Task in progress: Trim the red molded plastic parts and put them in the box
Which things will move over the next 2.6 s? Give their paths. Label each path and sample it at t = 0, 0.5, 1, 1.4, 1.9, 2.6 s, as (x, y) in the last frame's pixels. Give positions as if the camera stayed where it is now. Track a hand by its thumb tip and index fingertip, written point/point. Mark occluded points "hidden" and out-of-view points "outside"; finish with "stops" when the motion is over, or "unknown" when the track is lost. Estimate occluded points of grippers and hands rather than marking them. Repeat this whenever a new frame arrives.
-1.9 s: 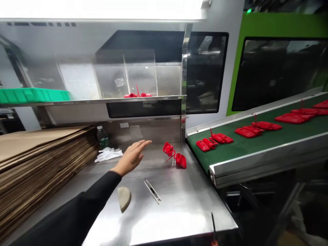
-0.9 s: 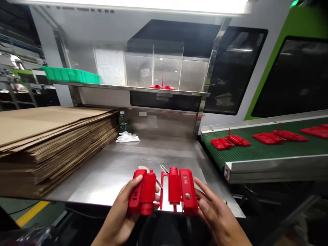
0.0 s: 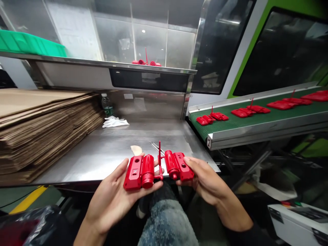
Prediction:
red molded plastic housing: (139, 172) (147, 173) (143, 176) (139, 179) (141, 178) (138, 191)
red molded plastic housing: (179, 166) (184, 169) (178, 165) (177, 165) (178, 169) (178, 184)
red plastic sprue: (160, 164) (167, 160) (160, 161) (158, 161) (161, 171) (165, 196)
left hand: (130, 162)/(149, 159) (136, 161)/(154, 161) (135, 169)/(145, 166) (129, 169)/(141, 166) (139, 170)/(148, 161) (134, 175)/(143, 163)
right hand: (184, 158)/(174, 158) (188, 162)/(183, 162) (192, 165)/(188, 161) (193, 169)/(185, 160) (206, 169)/(200, 159) (186, 186)/(181, 170)

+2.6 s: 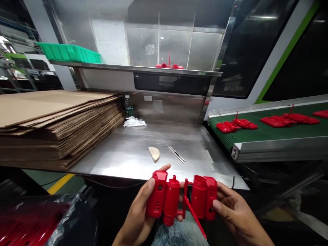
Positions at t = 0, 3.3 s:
red molded plastic housing: (163, 197) (150, 207)
red molded plastic housing: (203, 197) (195, 165)
slim trimming knife: (176, 153) (174, 163)
left hand: (158, 179)/(165, 167) (146, 184)/(157, 183)
right hand: (214, 201)/(206, 181) (172, 164)/(167, 156)

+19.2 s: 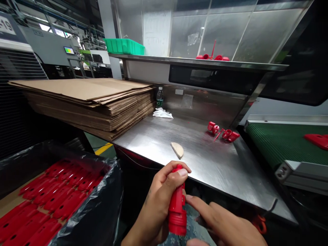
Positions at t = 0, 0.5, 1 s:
red molded plastic housing: (177, 202) (178, 200) (163, 187)
left hand: (185, 169)/(189, 174) (176, 165)/(178, 159) (145, 165)/(167, 159)

